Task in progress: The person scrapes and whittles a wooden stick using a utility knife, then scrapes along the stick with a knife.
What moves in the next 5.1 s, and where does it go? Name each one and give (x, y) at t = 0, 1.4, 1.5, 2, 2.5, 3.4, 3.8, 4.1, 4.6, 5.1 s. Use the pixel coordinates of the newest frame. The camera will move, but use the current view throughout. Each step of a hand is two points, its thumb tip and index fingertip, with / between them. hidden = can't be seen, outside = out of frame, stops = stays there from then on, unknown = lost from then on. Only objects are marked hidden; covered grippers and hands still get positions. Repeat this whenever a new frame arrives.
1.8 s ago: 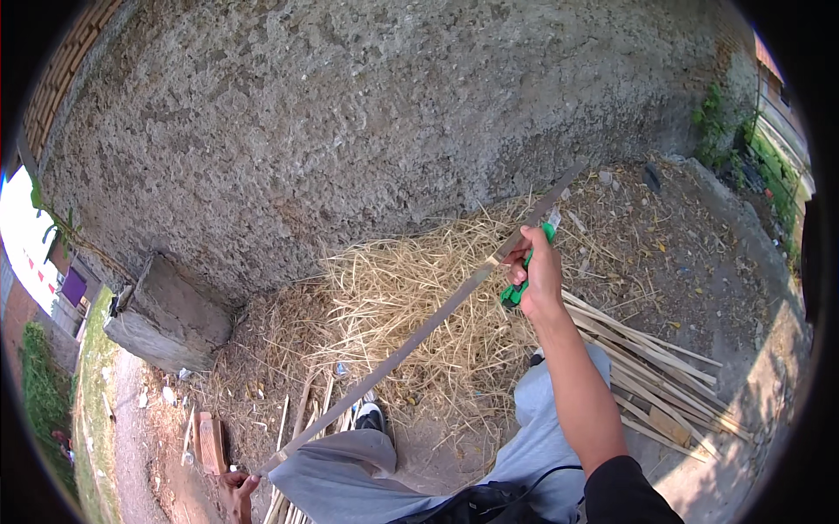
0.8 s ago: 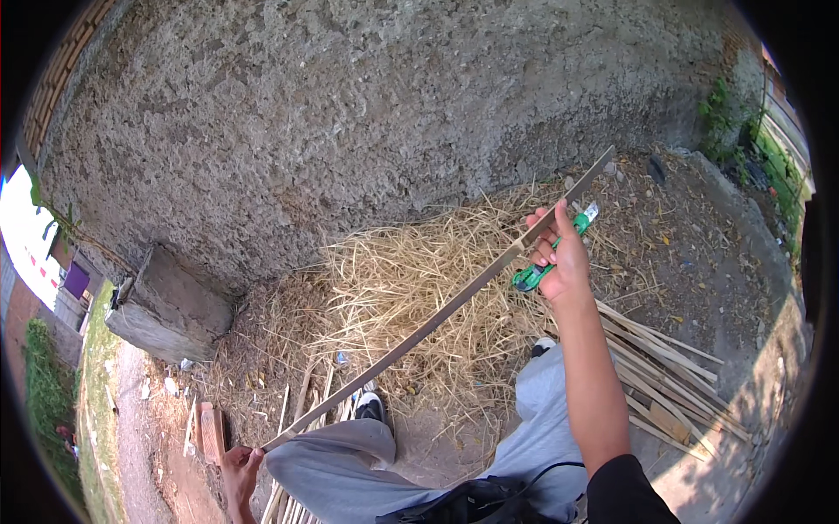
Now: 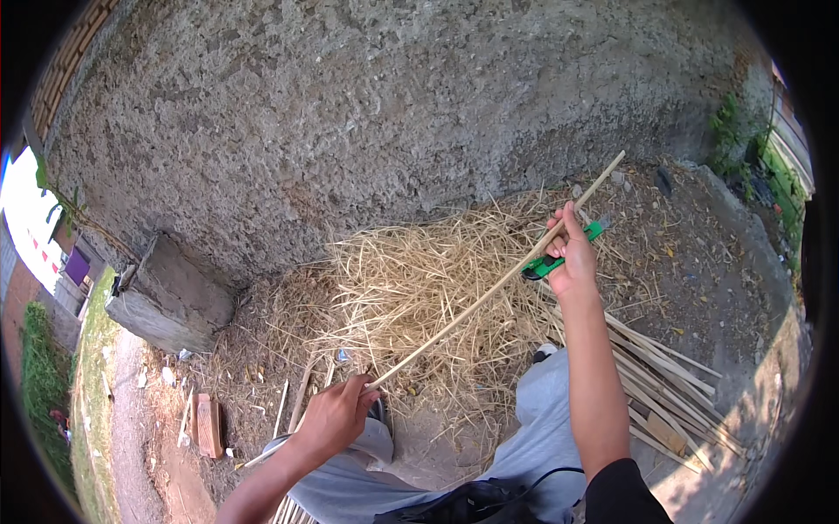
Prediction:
long flat bamboo stick: (435, 339) (415, 345) (418, 349) (421, 367) (427, 394) (428, 382) (436, 349) (470, 320) (469, 300) (464, 297)
green utility knife: (565, 250) (451, 353) (453, 351) (472, 323) (505, 299) (507, 296) (480, 318) (519, 270) (526, 260) (517, 264)
left hand: (376, 402)/(365, 382) (409, 362)/(418, 383) (410, 364)/(421, 386) (413, 388)/(416, 409) (402, 434)/(402, 448) (393, 421)/(397, 443) (399, 388)/(416, 418) (413, 406)/(439, 410) (416, 410)/(425, 426) (420, 413)/(422, 423)
right hand: (572, 204)/(558, 211) (443, 355)/(452, 356) (446, 353)/(453, 355) (464, 325)/(469, 326) (496, 301)/(500, 299) (478, 302)/(487, 308) (447, 303)/(451, 309) (492, 249)/(492, 253) (501, 233)/(498, 245) (485, 250)/(487, 254)

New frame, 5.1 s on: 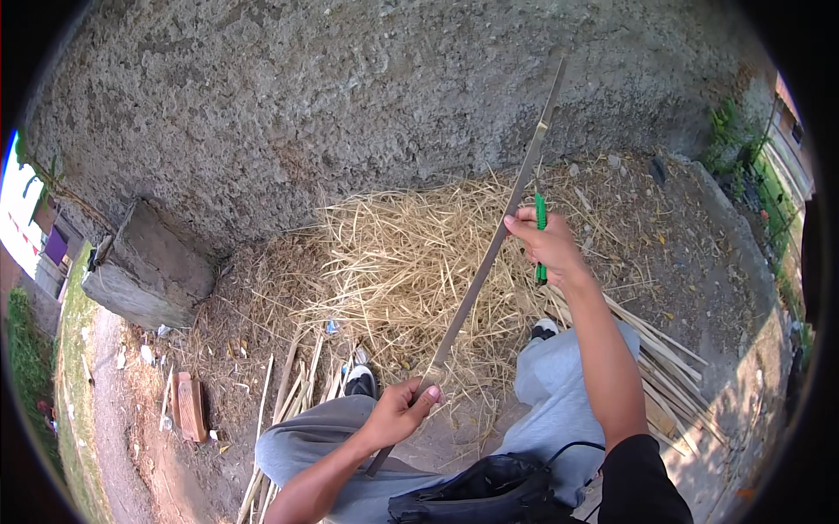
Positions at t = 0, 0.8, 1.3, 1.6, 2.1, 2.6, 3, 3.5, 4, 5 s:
long flat bamboo stick: (486, 265) (412, 306) (383, 406) (387, 391) (402, 390) (406, 400) (406, 405) (404, 425) (392, 442) (384, 433)
green utility knife: (540, 233) (519, 231) (503, 254) (497, 257) (503, 255) (473, 285) (477, 299) (475, 305) (472, 297) (474, 296)
left hand: (436, 392)/(437, 401) (333, 473)/(326, 484) (337, 503)/(308, 479) (421, 407)/(390, 368) (424, 345)/(435, 344) (423, 324)/(435, 346) (442, 338)/(433, 361) (430, 357)/(422, 368) (420, 372)/(410, 382) (404, 379)/(421, 389)
right hand: (509, 216)/(507, 221) (511, 191)/(483, 201) (471, 236)/(457, 241) (461, 243)/(454, 249) (460, 263)/(457, 261) (451, 317)/(460, 303) (464, 301)/(473, 302) (470, 301)/(473, 306) (467, 295)/(469, 300) (476, 303)/(473, 302)

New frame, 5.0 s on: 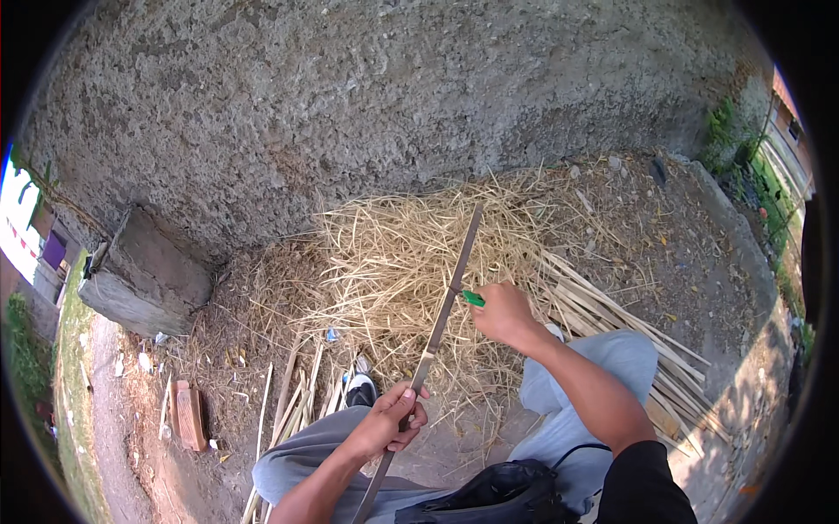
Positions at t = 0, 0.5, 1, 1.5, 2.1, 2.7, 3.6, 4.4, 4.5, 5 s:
long flat bamboo stick: (392, 445) (399, 441) (406, 438) (419, 436) (425, 461) (368, 459) (402, 441) (394, 445) (391, 450) (323, 395)
green utility knife: (482, 303) (474, 339) (474, 332) (476, 324) (514, 268) (507, 290) (471, 337) (508, 296) (498, 317) (486, 323)
left hand: (412, 390)/(430, 400) (416, 376)/(428, 397) (427, 372)/(430, 388) (428, 356)/(447, 375) (451, 389)/(446, 410) (400, 392)/(407, 411) (428, 364)/(440, 385) (423, 375)/(440, 398) (425, 379)/(440, 396) (366, 390)/(351, 379)
right hand: (484, 309)/(481, 309) (474, 339)/(470, 340) (473, 336)/(466, 329) (474, 326)/(474, 327) (511, 273)/(508, 274) (478, 279)/(490, 280) (467, 340)/(466, 338) (496, 292)/(487, 263) (490, 316)/(473, 297) (459, 330)/(458, 312)

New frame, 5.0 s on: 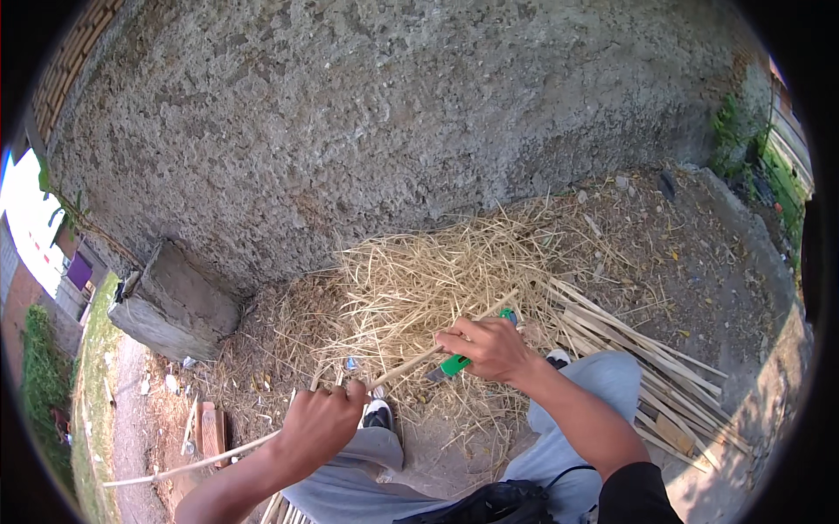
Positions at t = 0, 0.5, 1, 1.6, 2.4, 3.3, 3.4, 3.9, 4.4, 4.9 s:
long flat bamboo stick: (328, 409) (508, 173) (461, 202) (456, 225) (438, 259) (451, 254) (446, 257) (433, 265) stops
green utility knife: (472, 351) (478, 346) (480, 344) (470, 355) (467, 394) (484, 346) (479, 342) (470, 324) (475, 322) (477, 317)
left hand: (364, 406)/(351, 397) (436, 364)/(424, 343) (448, 383)/(459, 400) (428, 413)/(445, 425) (413, 408)/(423, 429) (441, 416)/(441, 431) (435, 415)/(434, 429) (420, 410)/(420, 424) (422, 410)/(418, 423) (429, 404)/(426, 416)
right hand: (448, 357)/(445, 342) (445, 340)/(470, 342) (447, 339)/(465, 344) (438, 350)/(450, 356) (454, 395)/(457, 386) (476, 344)/(480, 348) (471, 340)/(475, 345) (465, 322)/(469, 324) (467, 321)/(471, 323) (468, 319)/(472, 317)

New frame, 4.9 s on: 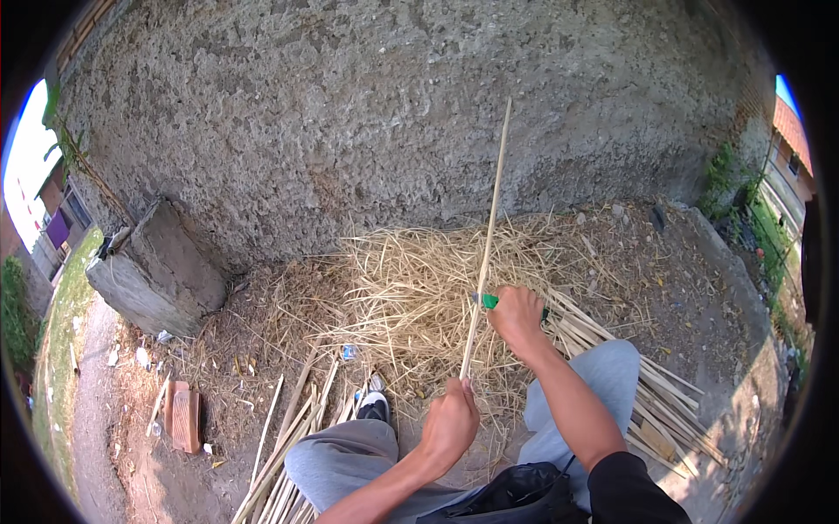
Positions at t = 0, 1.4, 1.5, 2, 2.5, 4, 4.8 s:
long flat bamboo stick: (489, 246) (496, 245) (497, 245) (505, 249) (508, 249) (512, 254) (518, 262)
green utility knife: (505, 305) (517, 291) (517, 288) (514, 299) (519, 305) (517, 360) (537, 347)
left hand: (469, 382)/(461, 396) (484, 388)/(481, 403) (482, 386)/(474, 400) (490, 385)/(487, 402) (490, 389)/(497, 409) (486, 383)/(494, 405) (499, 394)/(504, 417)
right hand: (496, 307)/(499, 306) (507, 290)/(511, 291) (509, 287)/(513, 288) (504, 301)/(508, 301) (511, 309)/(519, 308) (514, 364)/(516, 368) (535, 353)/(537, 352)

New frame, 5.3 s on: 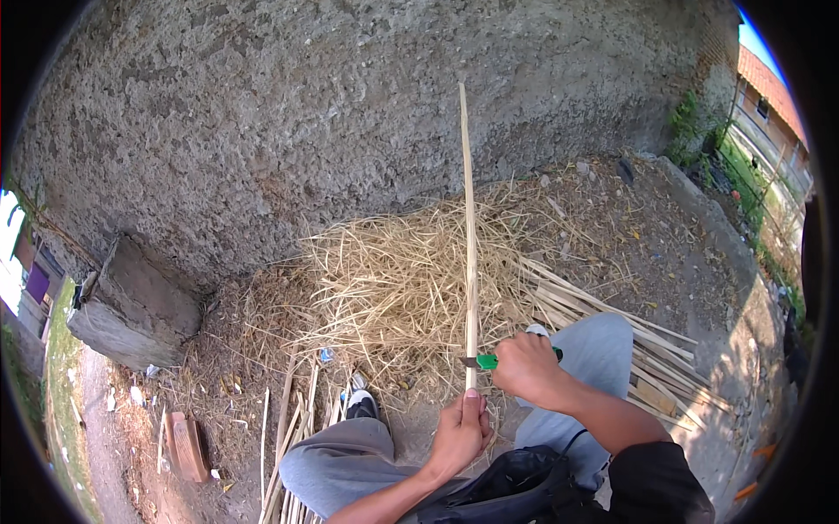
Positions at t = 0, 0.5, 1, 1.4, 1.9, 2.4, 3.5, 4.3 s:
long flat bamboo stick: (471, 245) (467, 247) (465, 245) (470, 246) (460, 243) (470, 256) (456, 235) (454, 228)
green utility knife: (507, 359) (500, 342) (497, 312) (502, 312) (492, 297) (504, 303) (487, 325) (462, 282)
left hand: (472, 388)/(481, 411) (471, 388)/(480, 409) (470, 389)/(474, 413) (472, 389)/(481, 411) (461, 389)/(463, 407) (434, 390)/(443, 415) (449, 374)/(455, 399) (441, 375)/(449, 399)
right hand: (504, 362)/(507, 364) (492, 345)/(496, 345) (489, 318)/(492, 317) (495, 314)/(497, 314) (484, 303)/(486, 299) (489, 312)/(496, 309) (480, 332)/(484, 330) (461, 302)/(471, 302)

